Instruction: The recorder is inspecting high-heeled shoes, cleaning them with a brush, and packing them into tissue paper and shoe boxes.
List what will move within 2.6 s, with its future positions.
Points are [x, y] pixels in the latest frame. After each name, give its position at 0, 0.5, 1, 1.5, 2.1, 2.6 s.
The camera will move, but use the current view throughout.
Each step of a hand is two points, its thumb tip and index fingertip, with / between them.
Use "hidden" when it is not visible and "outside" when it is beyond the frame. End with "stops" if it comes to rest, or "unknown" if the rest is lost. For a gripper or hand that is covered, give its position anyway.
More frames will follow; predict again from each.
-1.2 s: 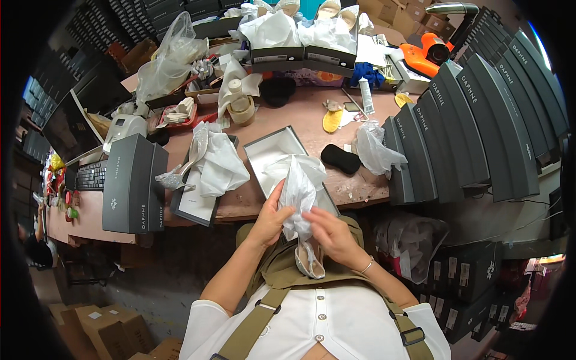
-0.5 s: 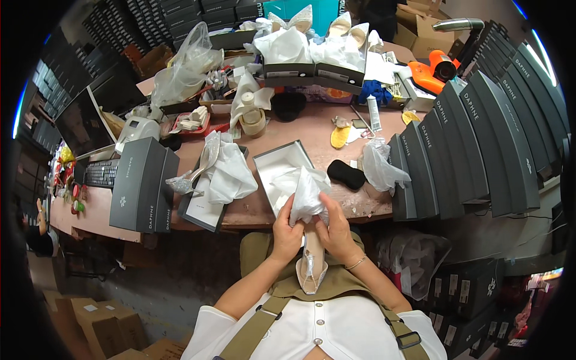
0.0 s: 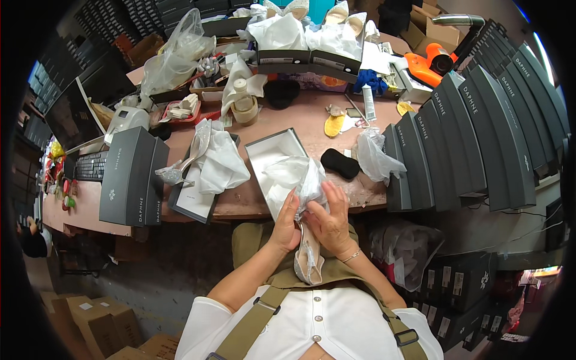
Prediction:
silver high-heeled shoe: [308, 236] [310, 229] [314, 230] [310, 239] [297, 241] [285, 251]
thin white translucent shoe bag: [311, 186] [322, 198] [337, 180] [328, 191] [313, 194] [322, 216]
left hand: [295, 197]/[304, 185] [310, 206]/[301, 183] [314, 210]/[310, 189] [315, 209]/[308, 190] [298, 207]/[293, 190] [304, 230]/[301, 199]
right hand: [311, 212]/[317, 203] [347, 222]/[346, 219] [327, 205]/[334, 192] [337, 221]/[335, 214] [336, 242]/[333, 235] [343, 191]/[342, 185]

